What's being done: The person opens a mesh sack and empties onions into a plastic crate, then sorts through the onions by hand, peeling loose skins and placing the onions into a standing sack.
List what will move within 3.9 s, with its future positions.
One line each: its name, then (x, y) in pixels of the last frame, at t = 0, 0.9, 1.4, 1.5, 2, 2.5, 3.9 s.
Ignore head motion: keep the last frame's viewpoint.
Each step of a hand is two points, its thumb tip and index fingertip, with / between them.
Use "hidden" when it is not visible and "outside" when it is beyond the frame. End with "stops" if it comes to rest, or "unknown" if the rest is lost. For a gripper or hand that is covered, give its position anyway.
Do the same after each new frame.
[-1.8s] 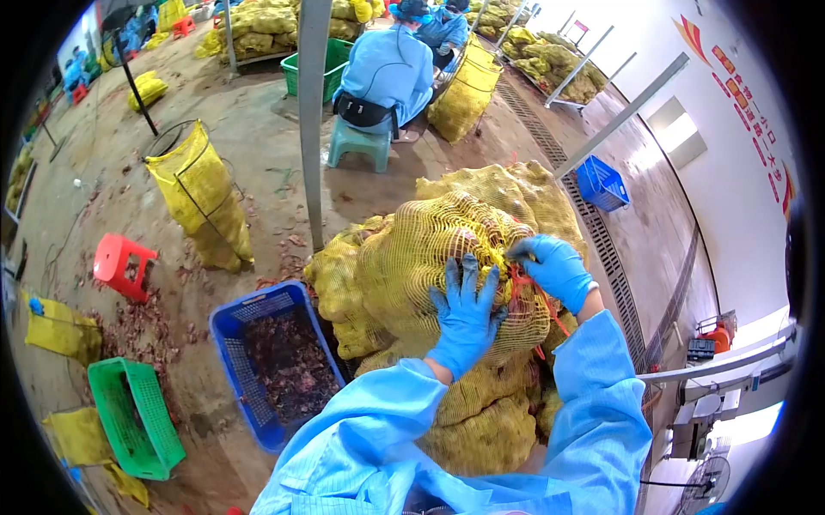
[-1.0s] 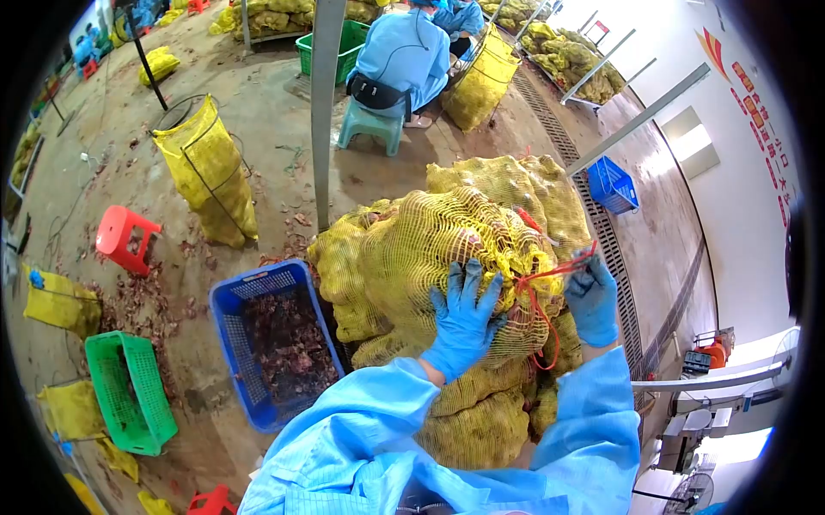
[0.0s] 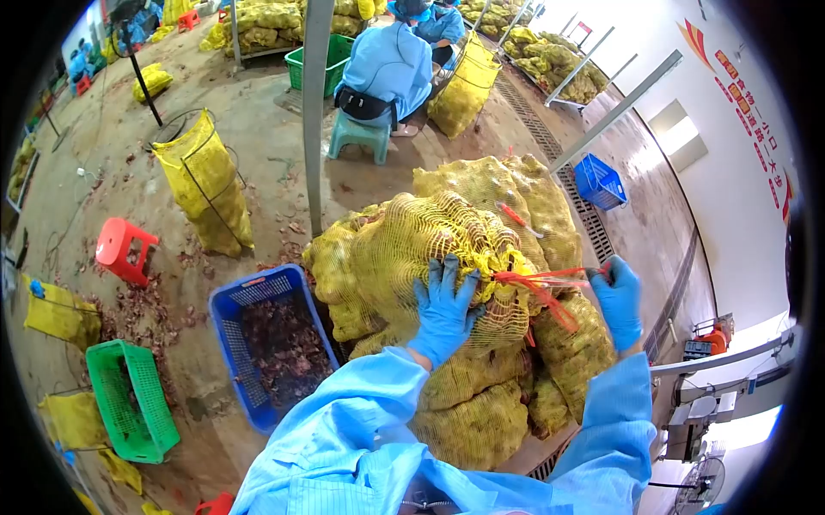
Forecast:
yellow mesh sack: (432, 261) (434, 258) (432, 253) (432, 252) (430, 253) (410, 290) (366, 308)
red tie string: (541, 283) (510, 273) (505, 287) (541, 283) hidden hidden hidden
left hand: (479, 311)/(473, 272) (481, 302)/(474, 262) (476, 308)/(472, 267) (477, 309)/(473, 268) (468, 312)/(467, 271) (409, 305)/(357, 266) (302, 429)/(300, 422)
right hand: (604, 260)/(606, 270) (522, 237)/(525, 241) (545, 272)/(540, 280) (614, 271)/(600, 287) (639, 293)/(638, 287) (505, 222)/(508, 220) (442, 268)/(448, 262)

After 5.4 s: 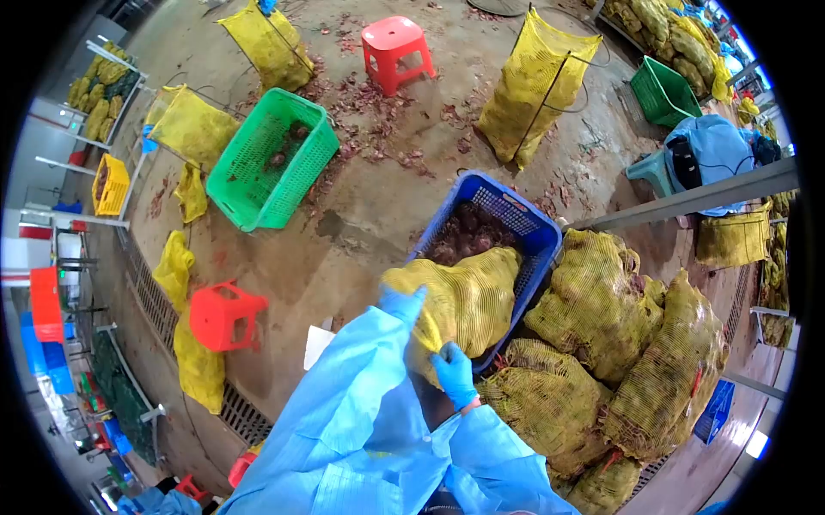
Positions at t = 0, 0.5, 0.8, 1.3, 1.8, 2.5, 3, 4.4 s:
yellow mesh sack: (458, 303) (452, 306) (454, 303) (519, 380) (666, 390) (659, 210) (625, 273) (573, 406)
left hand: (417, 288)/(393, 287) (406, 291)/(412, 291) (410, 291)/(416, 291) (576, 389)/(568, 333) unknown
right hand: (433, 355)/(445, 361) (442, 369)/(451, 364) (444, 356)/(436, 354) (603, 393)/(598, 368) unknown

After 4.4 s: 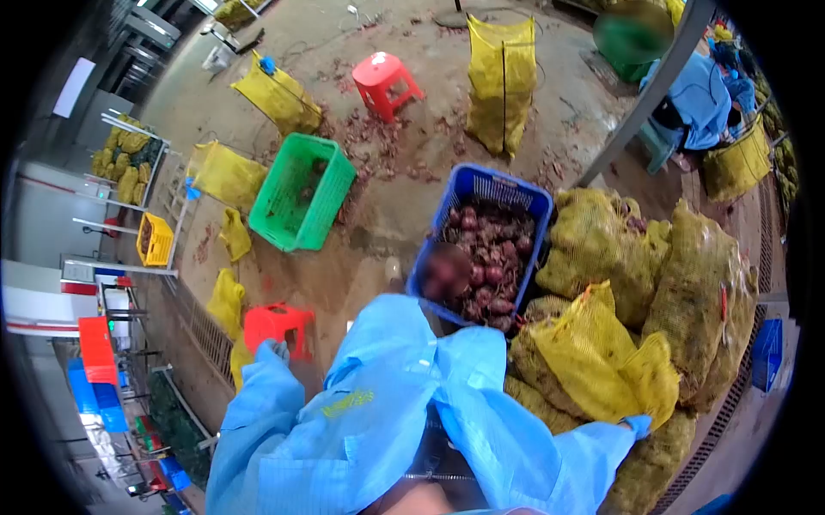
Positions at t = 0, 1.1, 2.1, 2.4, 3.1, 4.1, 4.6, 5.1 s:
yellow mesh sack: (606, 360) (589, 363) hidden hidden hidden hidden hidden hidden
blue plastic crate: (481, 251) (481, 252) (412, 226) (404, 221) (425, 237) (383, 232) (372, 223) (364, 219)
left hand: (269, 339)/(273, 340) (413, 295)/(411, 306) (353, 219)/(350, 215) (355, 251)/(357, 252) (356, 241)/(353, 245) (370, 282)/(371, 283) (363, 279)/(366, 282) (320, 262)/(322, 264)
right hand: (654, 420)/(653, 419) (512, 329)/(516, 330) (395, 278)/(384, 277) (394, 230)/(394, 241) (503, 230)/(512, 235) (392, 183)/(395, 175) (393, 354)/(394, 348) (410, 319)/(414, 316)

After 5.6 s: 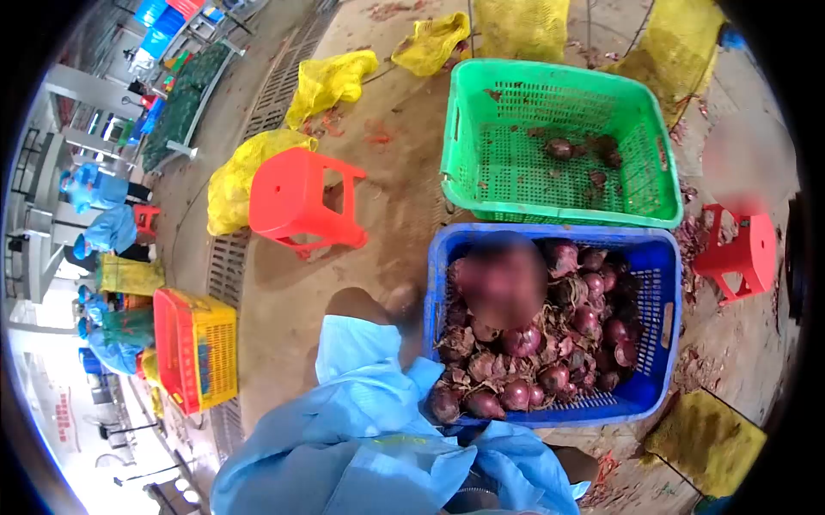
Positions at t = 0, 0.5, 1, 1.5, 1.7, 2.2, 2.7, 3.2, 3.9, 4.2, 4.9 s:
red onion: (521, 340) (521, 340) (521, 340) (521, 340) (528, 337) (568, 372) hidden hidden hidden hidden hidden
red onion: (485, 404) (485, 404) (485, 404) (485, 404) (485, 404) (485, 404) (485, 404) (485, 404) (506, 378) (521, 372) (624, 389)
left hand: (443, 369)/(440, 368) (452, 337)/(444, 318) (487, 363)/(477, 333) (489, 349)/(479, 317) (522, 348)/(539, 324) (570, 411)/(586, 347) (615, 397)/(637, 348) (523, 359)/(533, 323) (474, 414)/(475, 376) (488, 414)/(488, 377) (499, 296)/(479, 258)
right hand: (467, 433)/(473, 428) (418, 389)/(427, 375) (466, 398)/(473, 387) (506, 425)/(512, 419) (511, 438)/(517, 431) (598, 426)/(604, 398) unknown

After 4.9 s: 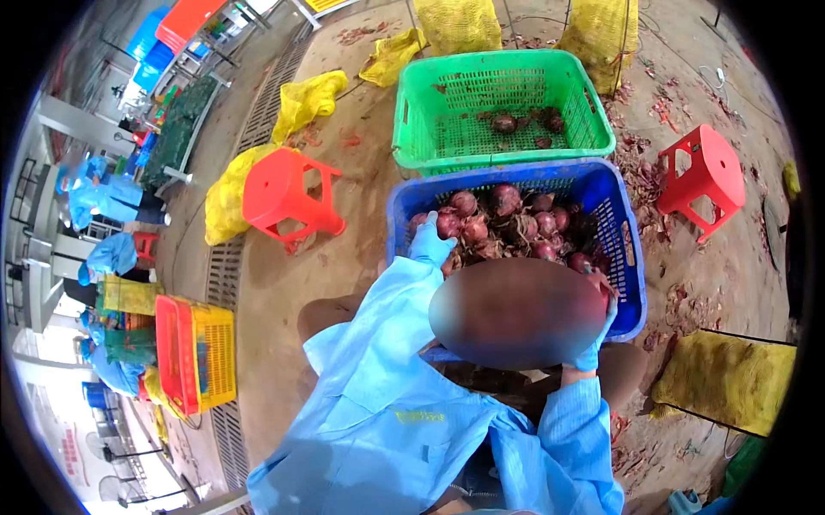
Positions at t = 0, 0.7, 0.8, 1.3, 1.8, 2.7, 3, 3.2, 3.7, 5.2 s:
red onion: (588, 296) (604, 278) (603, 279) (614, 292) (676, 329) hidden hidden hidden hidden hidden
red onion: hidden hidden hidden hidden hidden (446, 278) (461, 298) (466, 299) (472, 312) (496, 233)
left hand: (454, 240)/(431, 209) (435, 326)/(433, 304) (417, 331)/(403, 311) (424, 352)/(417, 320) (431, 292)/(427, 304) (439, 268)/(454, 268) (440, 280)/(466, 285) (450, 290)/(476, 290) (452, 292)/(478, 295) (508, 258)/(494, 205)
right hand: (622, 293)/(587, 273) (626, 289)/(604, 261) (625, 288)/(603, 260) (635, 301)/(618, 269) (692, 335)/(684, 320) (717, 315)/(719, 295) (472, 323)/(482, 276) (467, 320)/(485, 282) (462, 321)/(475, 291) (532, 306)/(538, 281)

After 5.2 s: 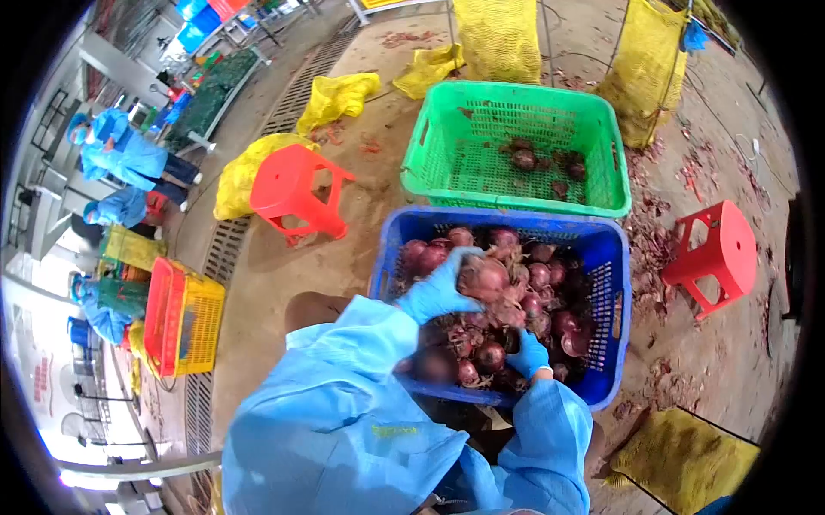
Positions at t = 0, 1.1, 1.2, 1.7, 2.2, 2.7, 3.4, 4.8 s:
red onion: (483, 277) (475, 285) (476, 276) (485, 130) (493, 159) stops
red onion: hidden hidden hidden (522, 334) (533, 320) (497, 136) (481, 137) hidden
left hand: (483, 310)/(482, 253) (471, 309)/(482, 280) (475, 296)/(484, 268) (446, 222)/(423, 183) (417, 331)/(397, 290) (434, 348)/(415, 302) (434, 351)/(412, 302) (447, 340)/(442, 293)
right hand: (506, 354)/(518, 330) (484, 318)/(490, 283) (499, 311)/(497, 278) (514, 345)/(520, 327) (524, 325)/(531, 323) (524, 248)/(534, 237) (492, 245)/(522, 232) (434, 324)/(440, 293)

